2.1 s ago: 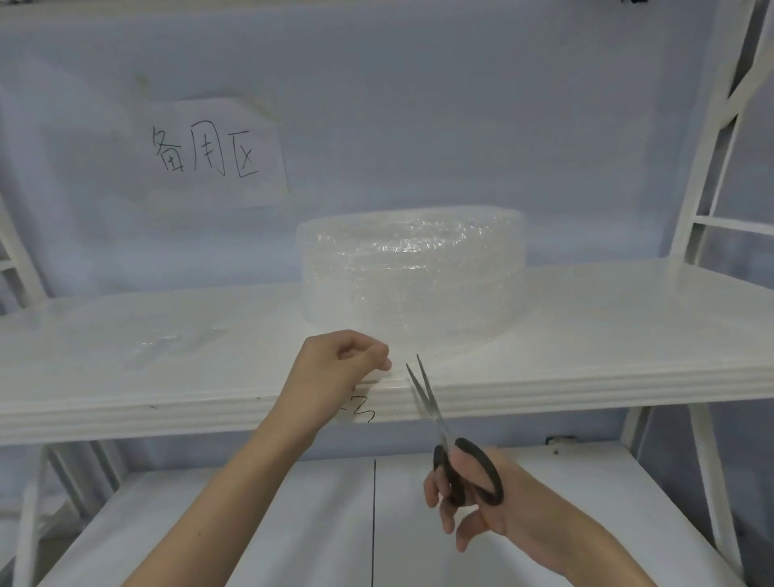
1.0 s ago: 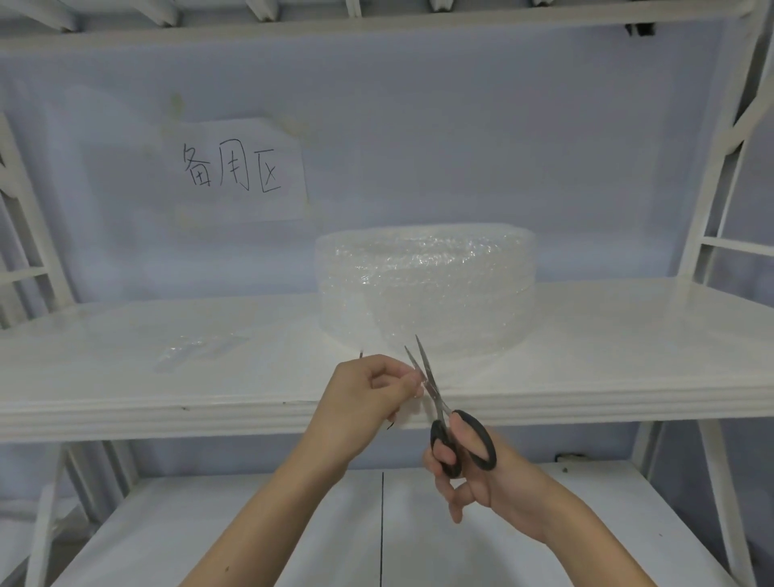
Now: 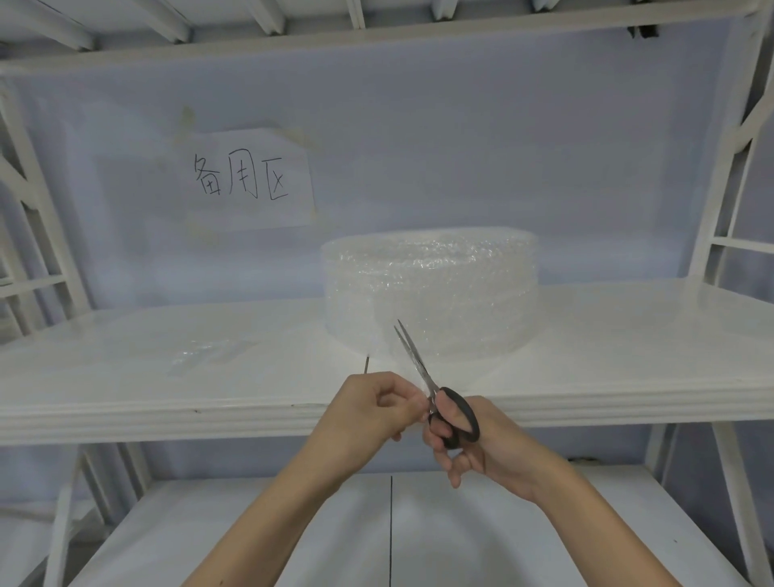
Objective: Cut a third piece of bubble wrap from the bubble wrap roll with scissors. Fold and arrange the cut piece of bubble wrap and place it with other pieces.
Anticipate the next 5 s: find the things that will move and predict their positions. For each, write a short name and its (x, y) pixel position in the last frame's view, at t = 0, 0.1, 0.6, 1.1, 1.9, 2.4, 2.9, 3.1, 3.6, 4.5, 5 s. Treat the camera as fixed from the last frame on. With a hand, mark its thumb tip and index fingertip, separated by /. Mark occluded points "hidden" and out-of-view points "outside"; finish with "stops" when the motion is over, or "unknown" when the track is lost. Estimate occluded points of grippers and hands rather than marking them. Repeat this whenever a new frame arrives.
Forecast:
black-handled scissors: (435, 392) (434, 391) (433, 393) (432, 389) (426, 351) (415, 333) (490, 287) (529, 318) (523, 344) (546, 350) (546, 350)
small bubble wrap piece: hidden hidden hidden (399, 364) (412, 385) (415, 391) (359, 386) (339, 384) (320, 384) (278, 357) (274, 350)
left hand: (422, 397)/(423, 406) (420, 396)/(423, 405) (370, 331)/(388, 357) (407, 351)/(411, 366) (422, 363)/(426, 384) (417, 379)/(420, 398) (356, 366)/(368, 373) (342, 365)/(355, 369) (322, 363)/(333, 366) (278, 334)/(270, 330) (276, 326)/(271, 326)
right hand: (427, 395)/(433, 428) (427, 396)/(439, 433) (421, 398)/(444, 434) (419, 394)/(438, 435) (415, 354)/(420, 399) (403, 331)/(423, 376) (458, 294)/(450, 316) (504, 308)/(509, 357) (537, 330)/(548, 354) (303, 318)/(300, 327) (280, 323)/(278, 319)

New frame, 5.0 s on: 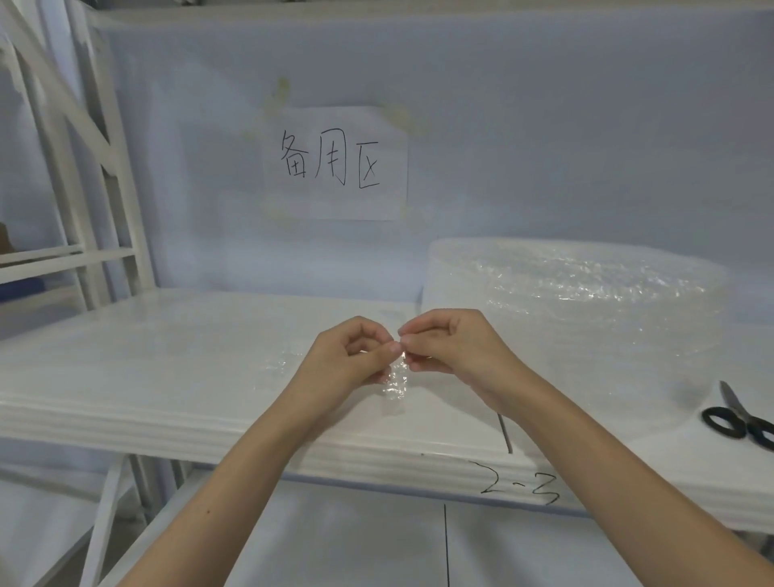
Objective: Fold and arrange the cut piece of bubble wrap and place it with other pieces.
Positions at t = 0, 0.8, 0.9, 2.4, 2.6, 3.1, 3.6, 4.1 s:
small bubble wrap piece: (394, 378) (390, 360) (390, 360) (387, 366) (391, 369) (393, 368) (392, 368) (384, 364)
left hand: (399, 347)/(393, 347) (376, 338)/(388, 337) (371, 334)/(388, 338) (376, 334)/(392, 340) (377, 332)/(391, 335) (386, 344)/(392, 331) (387, 346)/(390, 331) (383, 342)/(373, 334)
right hand: (404, 344)/(400, 338) (396, 336)/(390, 334) (398, 335)/(390, 335) (393, 355)/(381, 329) (398, 354)/(384, 330) (392, 347)/(389, 331) (398, 327)/(390, 336) (398, 352)/(389, 344)

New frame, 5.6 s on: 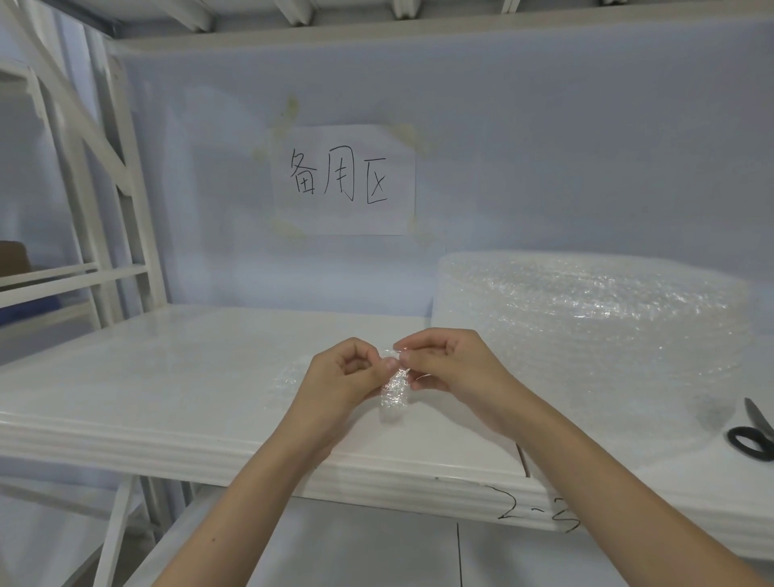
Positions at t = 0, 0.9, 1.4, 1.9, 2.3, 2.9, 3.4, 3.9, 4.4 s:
small bubble wrap piece: (393, 386) (358, 361) (365, 381) (364, 381) stops
small bubble wrap piece: hidden hidden (332, 378) (332, 378) (332, 378) (325, 358) (330, 339) (326, 341) (323, 344)
left hand: (396, 363)/(384, 371) (351, 367)/(350, 362) (285, 322)/(290, 324) (271, 332)/(285, 328) (268, 334)/(284, 329) (298, 321)/(308, 321) (312, 328)/(323, 323) (309, 336)/(324, 336) (307, 335)/(319, 335)
right hand: (401, 358)/(395, 353) (367, 335)/(368, 329) (372, 361)/(378, 356) (373, 353)/(370, 358) (340, 345)/(367, 369) (328, 330)/(335, 337) (337, 309)/(336, 318) (335, 313)/(337, 322) (335, 327)/(335, 325)

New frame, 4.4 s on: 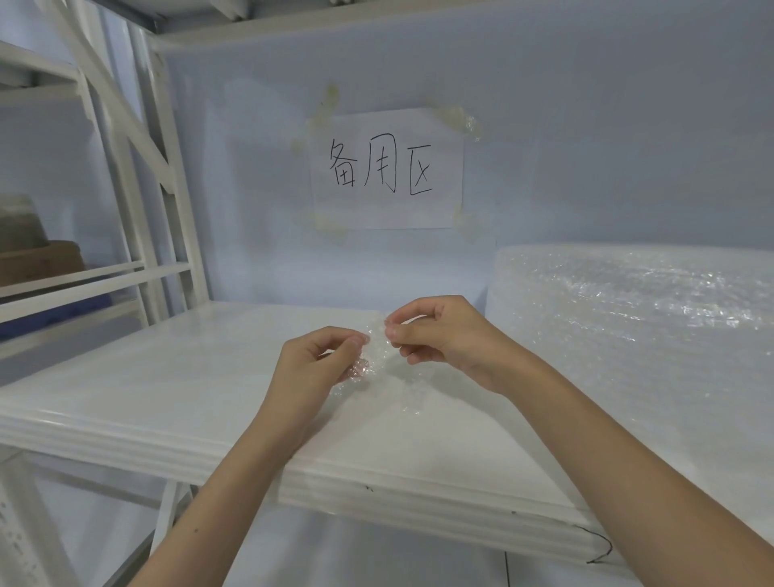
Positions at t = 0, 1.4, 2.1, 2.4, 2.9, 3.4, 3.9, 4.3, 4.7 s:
small bubble wrap piece: (375, 351) (375, 356) (373, 362) (369, 358) (377, 383) (383, 386) stops
small bubble wrap piece: (337, 390) (337, 390) (337, 390) (337, 390) (337, 390) (337, 390) (337, 390) (337, 390) (343, 373)
left hand: (355, 340)/(368, 340) (363, 347)/(374, 348) (364, 353)/(368, 345) (352, 350)/(355, 339) (321, 335)/(330, 323) (323, 335)/(333, 325) (323, 336)/(333, 327) (339, 355)/(337, 343) (343, 357)/(339, 370)
right hand: (387, 331)/(385, 329) (385, 335)/(381, 331) (385, 332)/(383, 331) (381, 332)/(379, 329) (389, 361)/(385, 360) (395, 366)/(390, 375) (395, 347)/(394, 357) (404, 325)/(391, 339) (402, 322)/(388, 334)

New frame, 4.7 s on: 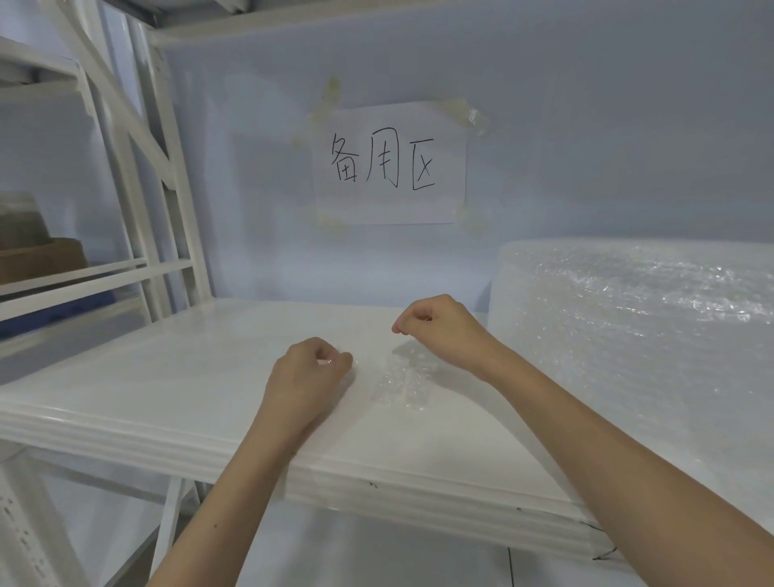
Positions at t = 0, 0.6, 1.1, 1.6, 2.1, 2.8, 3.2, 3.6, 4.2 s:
small bubble wrap piece: (346, 369) (355, 326) (357, 337) (366, 332) (362, 343) (356, 345) (353, 347) (360, 342) (363, 343)
left hand: (346, 353)/(342, 367) (355, 317)/(362, 320) (364, 330)/(365, 335) (361, 332)/(370, 332) (356, 332)/(367, 334) (346, 334)/(357, 341) (343, 335)/(357, 342) (346, 333)/(356, 341) (348, 335)/(356, 330)
right hand: (406, 318)/(391, 330) (369, 310)/(363, 311) (367, 319)/(364, 317) (374, 313)/(370, 309) (372, 314)/(369, 307) (384, 318)/(365, 322) (373, 334)/(365, 325) (380, 326)/(373, 316) (378, 322)/(377, 316)

